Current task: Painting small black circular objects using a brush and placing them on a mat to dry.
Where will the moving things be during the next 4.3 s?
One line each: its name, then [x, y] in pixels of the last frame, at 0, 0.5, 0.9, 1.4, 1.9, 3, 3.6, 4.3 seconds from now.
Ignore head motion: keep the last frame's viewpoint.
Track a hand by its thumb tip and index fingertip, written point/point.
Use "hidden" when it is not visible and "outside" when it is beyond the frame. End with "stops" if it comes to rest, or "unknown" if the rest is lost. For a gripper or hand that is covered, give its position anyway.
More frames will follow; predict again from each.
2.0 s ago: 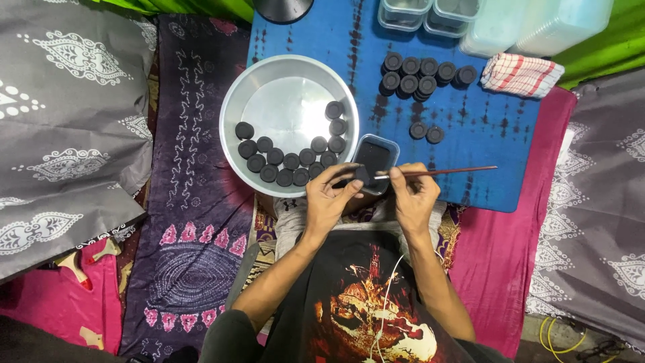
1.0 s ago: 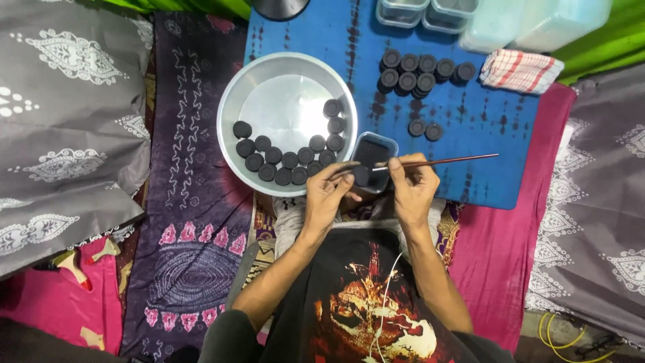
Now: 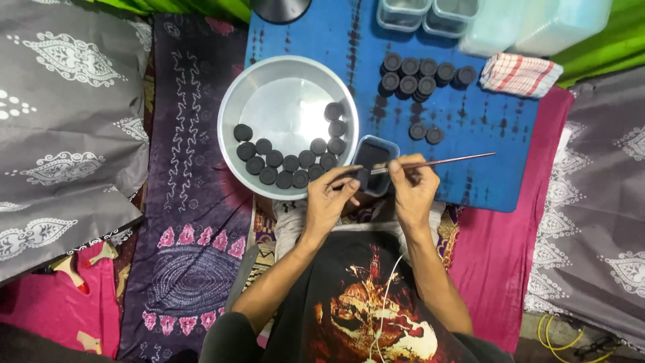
thin red-handled paintbrush: [433, 162] [432, 170] [435, 170] [438, 164] [436, 166] [418, 156] [402, 137] [402, 137]
left hand: [358, 181]/[358, 166] [359, 177]/[361, 163] [361, 173]/[364, 160] [368, 181]/[363, 165] [367, 183]/[364, 167] [372, 180]/[364, 165] [368, 182]/[358, 153] [358, 182]/[361, 168]
right hand: [390, 161]/[391, 169] [389, 169]/[391, 176] [394, 170]/[394, 177] [395, 159]/[392, 166] [393, 164]/[392, 170] [400, 175]/[407, 162] [403, 174]/[408, 164] [374, 176]/[374, 163]

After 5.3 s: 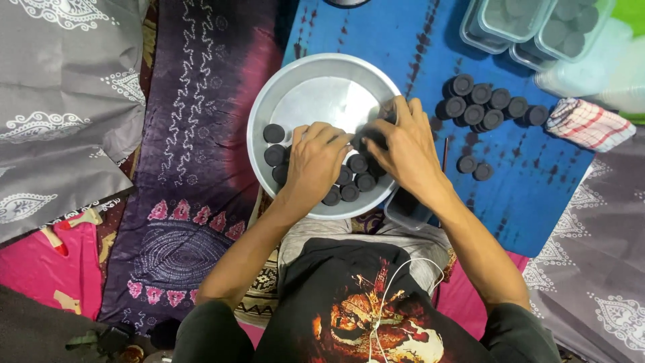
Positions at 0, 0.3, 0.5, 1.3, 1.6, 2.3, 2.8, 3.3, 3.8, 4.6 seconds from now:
left hand: [352, 144]/[352, 137] [352, 142]/[354, 139] [356, 144]/[357, 141] [303, 138]/[315, 135] [310, 150]/[313, 149] [328, 164]/[325, 162] [338, 176]/[334, 168] [351, 175]/[347, 167] [357, 149]/[357, 148] [360, 146]/[363, 142]
right hand: [367, 142]/[370, 134] [370, 141]/[369, 136] [371, 144]/[371, 140] [367, 145]/[365, 141] [367, 150]/[365, 147] [343, 183]/[345, 170] [357, 174]/[358, 169] [366, 163]/[367, 160] [371, 142]/[374, 145] [386, 132]/[388, 129]

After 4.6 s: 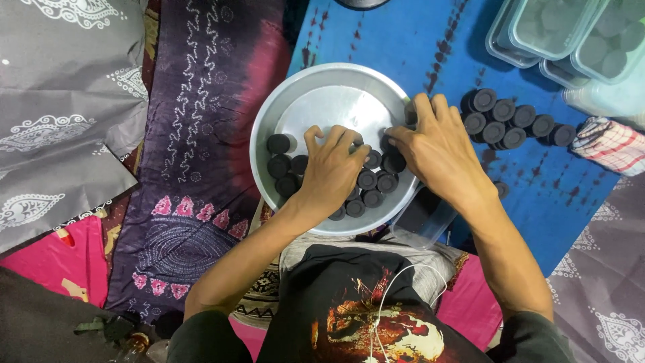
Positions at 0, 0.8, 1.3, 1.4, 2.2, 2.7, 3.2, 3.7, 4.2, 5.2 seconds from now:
left hand: [367, 151]/[370, 147] [371, 171]/[369, 168] [365, 170]/[367, 164] [363, 170]/[366, 164] [305, 144]/[309, 137] [303, 141]/[312, 136] [308, 156]/[318, 149] [306, 159]/[309, 155] [308, 171]/[312, 168] [304, 166]/[308, 166]
right hand: [394, 137]/[397, 134] [395, 181]/[394, 172] [396, 173]/[390, 163] [396, 172]/[390, 163] [328, 160]/[329, 153] [335, 167]/[335, 155] [337, 168]/[346, 161] [340, 182]/[346, 175] [334, 205]/[330, 188] [338, 179]/[343, 165]

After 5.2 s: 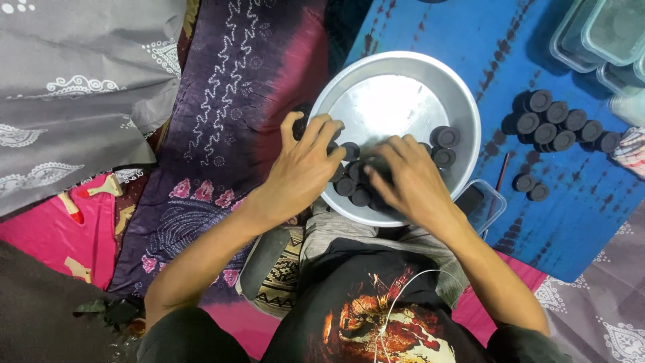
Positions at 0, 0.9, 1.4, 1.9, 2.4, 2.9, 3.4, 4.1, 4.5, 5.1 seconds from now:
left hand: [332, 154]/[336, 154] [356, 167]/[360, 157] [354, 164]/[361, 153] [352, 167]/[355, 156] [353, 164]/[357, 152] [352, 167]/[355, 157] [353, 165]/[359, 153] [359, 192]/[361, 187] [363, 188]/[362, 178] [385, 182]/[383, 168]
right hand: [365, 170]/[370, 157] [378, 186]/[382, 172] [366, 205]/[366, 188] [365, 204]/[366, 183] [380, 178]/[386, 164] [377, 181]/[380, 168] [377, 183]/[379, 167] [395, 198]/[397, 192] [394, 184]/[393, 175] [409, 177]/[411, 167]

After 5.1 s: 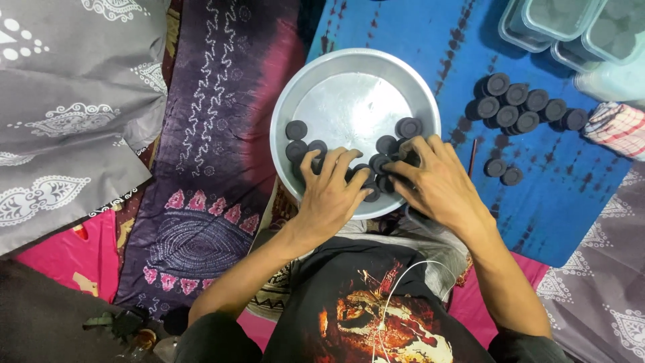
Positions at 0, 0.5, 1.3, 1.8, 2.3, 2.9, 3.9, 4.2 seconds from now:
left hand: [369, 185]/[365, 173] [367, 184]/[363, 176] [335, 179]/[336, 169] [341, 188]/[344, 169] [313, 172]/[320, 161] [304, 165]/[302, 149] [310, 163]/[312, 152] [344, 162]/[352, 143]
right hand: [394, 179]/[395, 169] [404, 166]/[399, 165] [400, 171]/[399, 161] [368, 187]/[366, 170] [342, 185]/[344, 167] [331, 172]/[336, 159] [351, 157]/[346, 153] [374, 165]/[374, 135]

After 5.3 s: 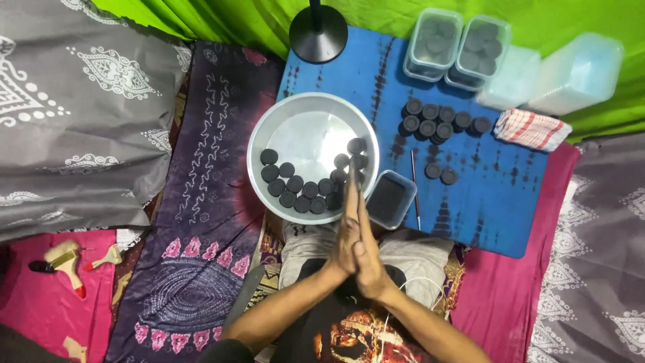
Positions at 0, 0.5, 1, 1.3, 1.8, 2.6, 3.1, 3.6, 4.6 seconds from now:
thin red-handled paintbrush: [415, 189] [415, 189] [415, 189] [415, 189] [415, 189] [415, 189] [415, 189] [415, 189] [431, 211]
small black disc: [432, 170] [432, 170] [432, 170] [432, 170] [432, 170] [434, 212] [416, 231] [411, 227] [388, 229]
left hand: [323, 172]/[323, 146] [333, 173]/[332, 144] [387, 201]/[382, 158] [411, 215]/[408, 170] [405, 235]/[417, 226] [420, 229]/[417, 211] [415, 236]/[419, 222] [413, 237]/[412, 218] [391, 241]/[389, 219]
right hand: [357, 243]/[357, 187] [422, 230]/[423, 179] [386, 234]/[385, 188] [391, 224]/[414, 178] [428, 241]/[438, 197] [434, 217]/[436, 210] [421, 231]/[417, 232] [426, 225]/[414, 232] [432, 232]/[427, 220]

